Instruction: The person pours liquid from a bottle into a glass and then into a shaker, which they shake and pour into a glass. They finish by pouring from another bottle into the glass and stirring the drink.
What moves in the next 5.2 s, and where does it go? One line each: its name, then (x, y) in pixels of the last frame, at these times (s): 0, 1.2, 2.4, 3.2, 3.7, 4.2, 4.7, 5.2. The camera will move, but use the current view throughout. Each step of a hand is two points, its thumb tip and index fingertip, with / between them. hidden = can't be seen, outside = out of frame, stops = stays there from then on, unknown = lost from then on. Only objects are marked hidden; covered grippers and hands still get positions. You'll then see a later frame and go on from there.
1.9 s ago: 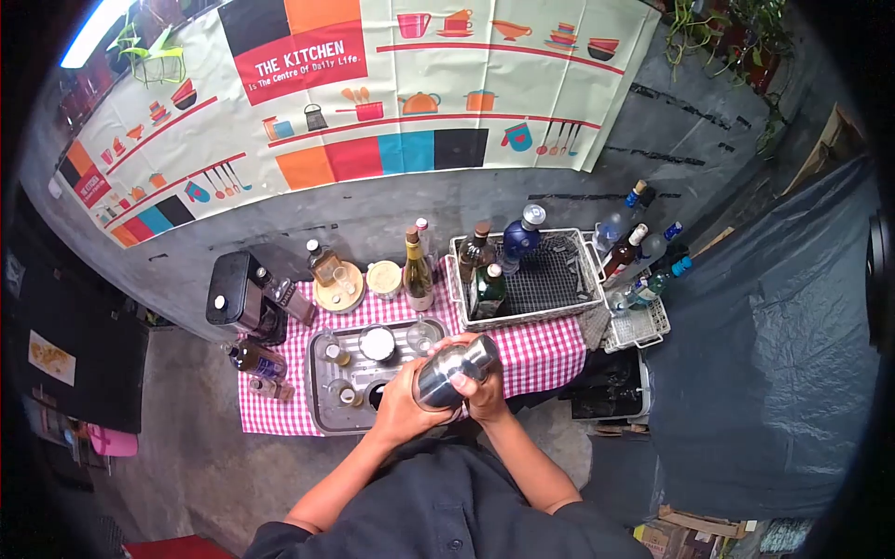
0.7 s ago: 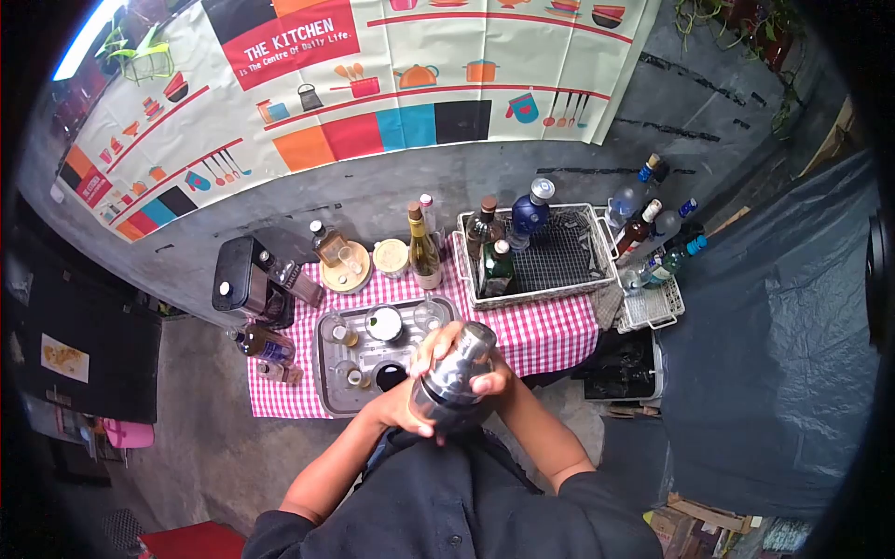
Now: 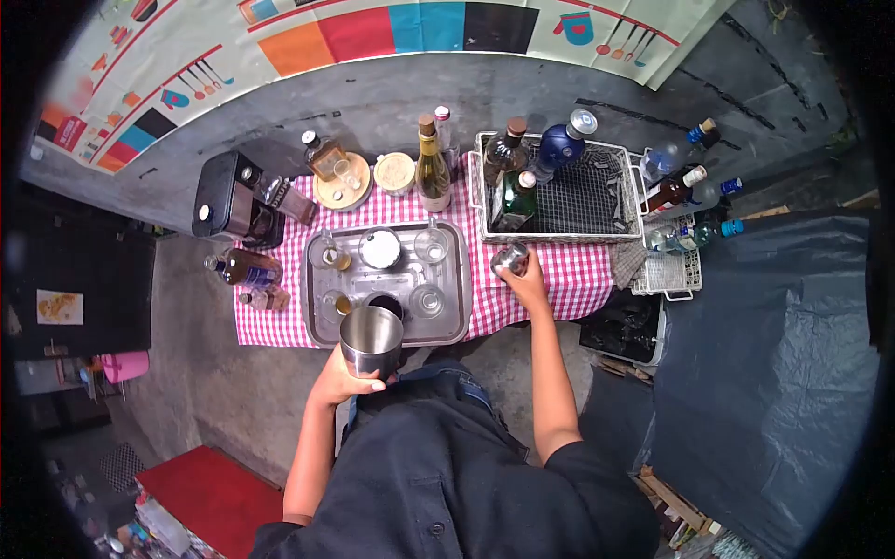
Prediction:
steel cocktail shaker cup: (371, 341) (271, 314) (230, 326) (254, 315) stops
small clear glass bottle: (270, 298) (270, 298) (257, 300) (265, 282) (246, 282) stops
left hand: (386, 387)/(386, 340) (311, 345)/(292, 286) (253, 336)/(236, 313) (275, 327)/(260, 303) (275, 330)/(254, 303) (237, 323)/(224, 299) (248, 285)/(225, 245) (249, 282)/(233, 250)
right hand: (498, 267)/(513, 249) (515, 277)/(538, 241) (259, 315)/(264, 283) (276, 293)/(279, 262) (274, 306)/(282, 265) (236, 306)/(235, 274) (240, 283)/(232, 246) (242, 282)/(233, 243)

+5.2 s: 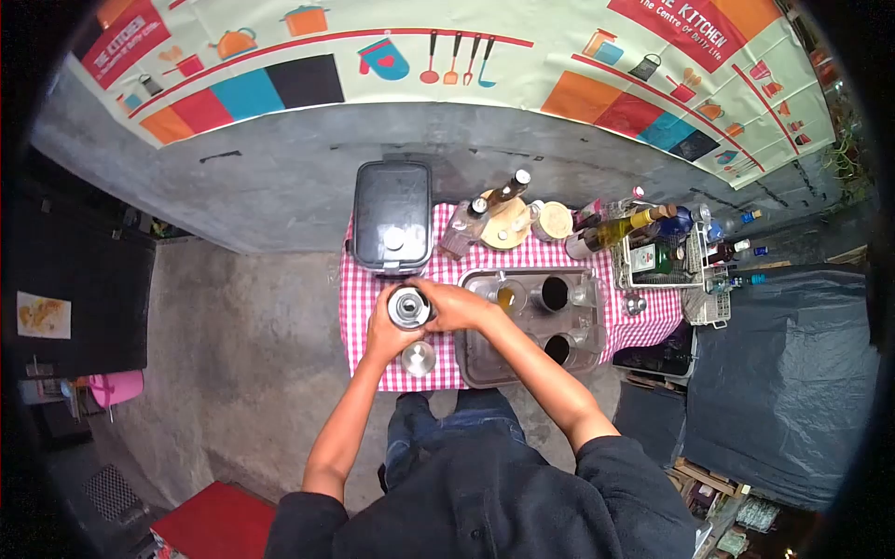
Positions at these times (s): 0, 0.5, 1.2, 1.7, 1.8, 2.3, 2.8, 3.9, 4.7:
blue-labelled bottle of amber liquor: (408, 307) (387, 315) (391, 386) (481, 410) (480, 402) (477, 377) (480, 376) (594, 350) (551, 380)
clear shot glass: (388, 336) (388, 336) (388, 336) (388, 336) (388, 336) (387, 336) (374, 334) (519, 333) (475, 339)
left hand: (426, 327)/(396, 286) (422, 337)/(371, 286) (418, 451)/(357, 362) (475, 470)/(472, 374) (430, 409)/(421, 335) (394, 350)/(390, 319) (390, 346)/(362, 307) (533, 353)/(515, 289) (477, 360)/(478, 300)
right hand: (426, 328)/(408, 280) (418, 338)/(390, 279) (402, 456)/(398, 335) (460, 457)/(489, 370) (465, 449)/(492, 369) (468, 418)/(479, 351) (480, 420)/(476, 338) (610, 381)/(579, 327) (558, 412)/(533, 356)

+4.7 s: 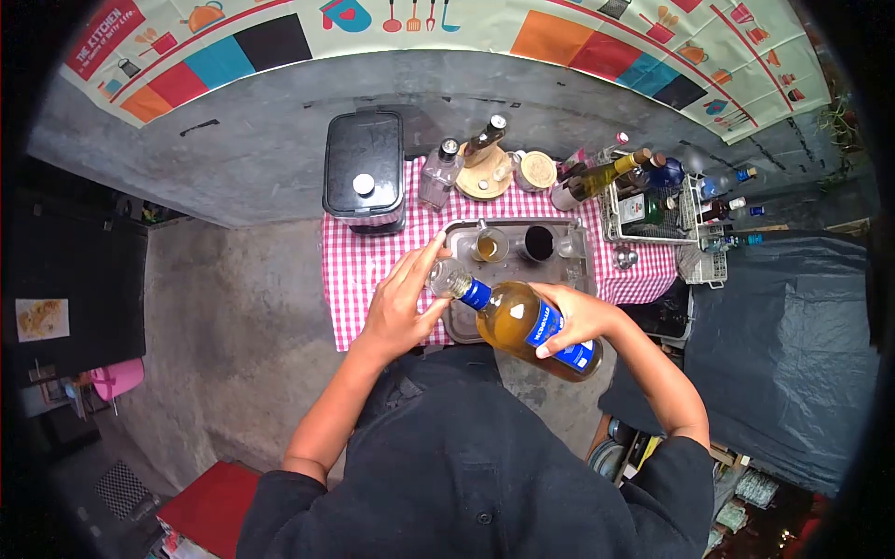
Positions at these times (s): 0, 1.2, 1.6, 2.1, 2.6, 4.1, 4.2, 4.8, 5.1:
blue-labelled bottle of amber liquor: (531, 326) (487, 327) (489, 330) (489, 335) (486, 339) (484, 349) (484, 349) (451, 344) (417, 337)
clear shot glass: (445, 278) (401, 273) (403, 276) (405, 278) (404, 283) (403, 292) (403, 292) (380, 283) (346, 283)
left hand: (447, 300)/(442, 232) (413, 293)/(407, 251) (414, 293)/(409, 253) (413, 298)/(411, 257) (412, 302)/(408, 261) (412, 310)/(406, 270) (412, 310)/(406, 269) (395, 301)/(383, 256) (370, 305)/(349, 254)
right hand: (537, 359)/(510, 300) (492, 356)/(473, 299) (493, 357)/(474, 301) (494, 360)/(476, 305) (491, 366)/(474, 310) (490, 375)/(473, 317) (490, 375)/(473, 317) (464, 381)/(452, 304) (438, 384)/(428, 292)

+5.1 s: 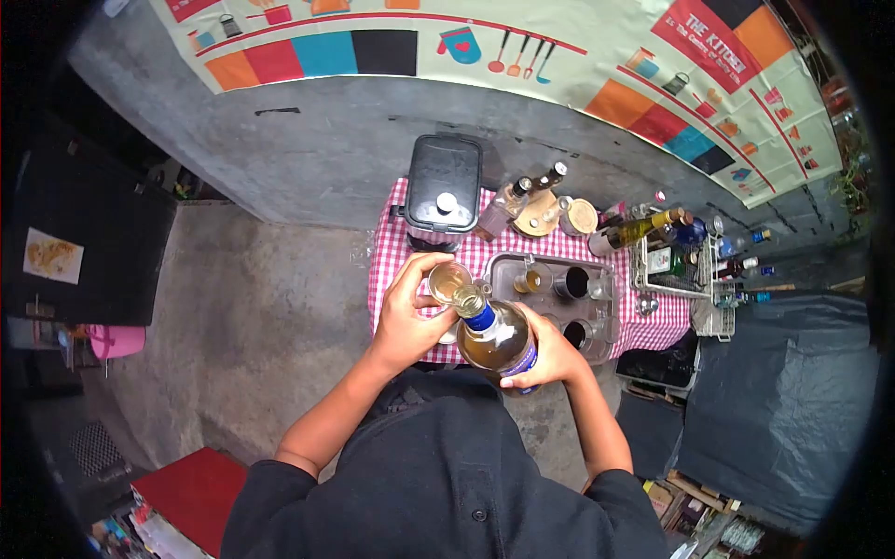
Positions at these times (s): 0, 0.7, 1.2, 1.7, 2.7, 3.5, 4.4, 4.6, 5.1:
steel cocktail shaker cup: (446, 333) (446, 333) (446, 333) (446, 333) (446, 333) (446, 325) (540, 357) stops
blue-labelled bottle of amber liquor: (496, 340) (446, 298) (396, 275) (410, 266) (423, 275) stops
clear shot glass: (449, 282) (379, 300) (361, 251) (384, 244) (380, 253) (376, 318) (500, 350) (507, 356) (515, 358)
left hand: (461, 306)/(453, 257) (399, 302)/(369, 276) (377, 262)/(358, 234) (397, 250)/(380, 230) (393, 260)/(376, 240) (389, 327)/(373, 303) (505, 370)/(500, 323) (507, 375)/(507, 337) (520, 375)/(536, 341)
right hand: (502, 386)/(499, 305) (437, 346)/(458, 266) (385, 308)/(415, 250) (397, 292)/(425, 249) (418, 302)/(443, 262) (441, 348)/(447, 306) (519, 377)/(548, 334) stops

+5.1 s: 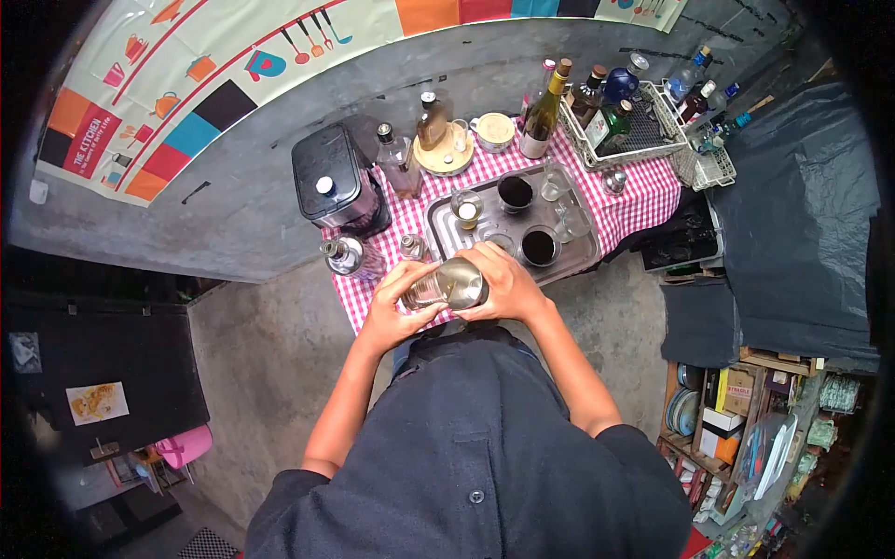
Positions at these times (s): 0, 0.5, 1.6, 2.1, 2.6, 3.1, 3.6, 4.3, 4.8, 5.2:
steel cocktail shaker cup: (463, 284) (499, 288) (436, 295) (454, 260) (460, 254) (449, 244) stops
clear shot glass: (425, 291) (487, 281) (350, 302) (364, 301) (378, 299) (358, 309) (337, 305) (312, 306) (309, 282) (327, 252)
left hand: (443, 307)/(437, 264) (484, 300)/(508, 258) (356, 317)/(354, 284) (369, 314)/(366, 288) (387, 308)/(376, 286) (372, 312)/(347, 291) (354, 306)/(328, 286) (327, 308)/(303, 287) (321, 286)/(299, 266) (337, 251)/(315, 238)
right hand: (460, 313)/(460, 254) (490, 310)/(508, 254) (417, 313)/(435, 276) (444, 278)/(448, 239) (462, 267)/(449, 230) (445, 252)/(436, 217) (435, 256)/(415, 214) (356, 279)/(348, 221) (347, 287)/(354, 230) (355, 282)/(360, 237)

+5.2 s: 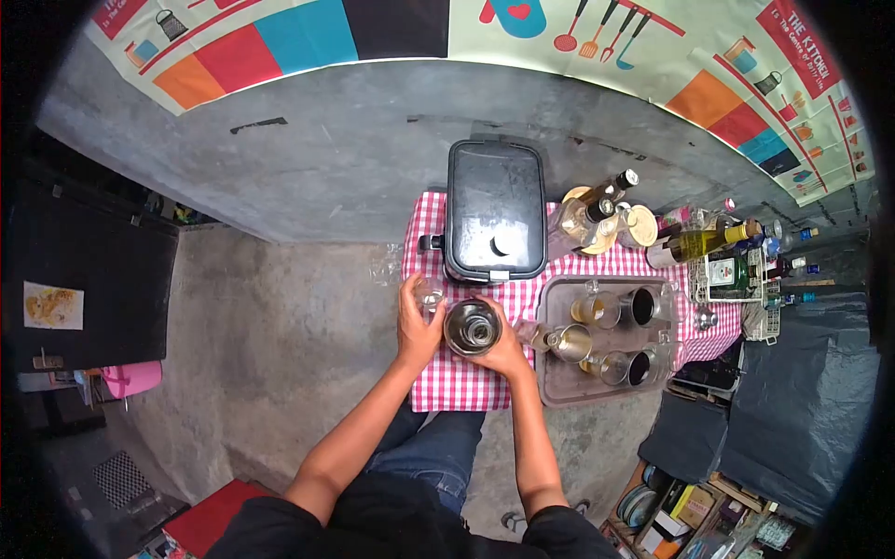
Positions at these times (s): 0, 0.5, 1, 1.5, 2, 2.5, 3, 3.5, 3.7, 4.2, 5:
blue-labelled bottle of amber liquor: (473, 327) (487, 331) (558, 360) (687, 419) (690, 461) (680, 489) (670, 497) stops
clear shot glass: (429, 298) (437, 299) (484, 347) (663, 355) (688, 392) (691, 417) (692, 430) (692, 438) (691, 438) (687, 439) (683, 437)
left hand: (444, 303)/(418, 273) (456, 308)/(424, 275) (516, 356)/(444, 304) (665, 377)/(672, 315) (675, 410)/(706, 373) (676, 431)/(709, 404) (676, 440)/(709, 419) (677, 445)/(710, 427) unknown
right hand: (456, 351)/(480, 297) (462, 368)/(485, 307) (521, 433)/(548, 324) (677, 465)/(682, 373) (681, 491)/(682, 430) (669, 511)/(673, 467) (664, 517)/(663, 474) (660, 519)/(661, 484) stops

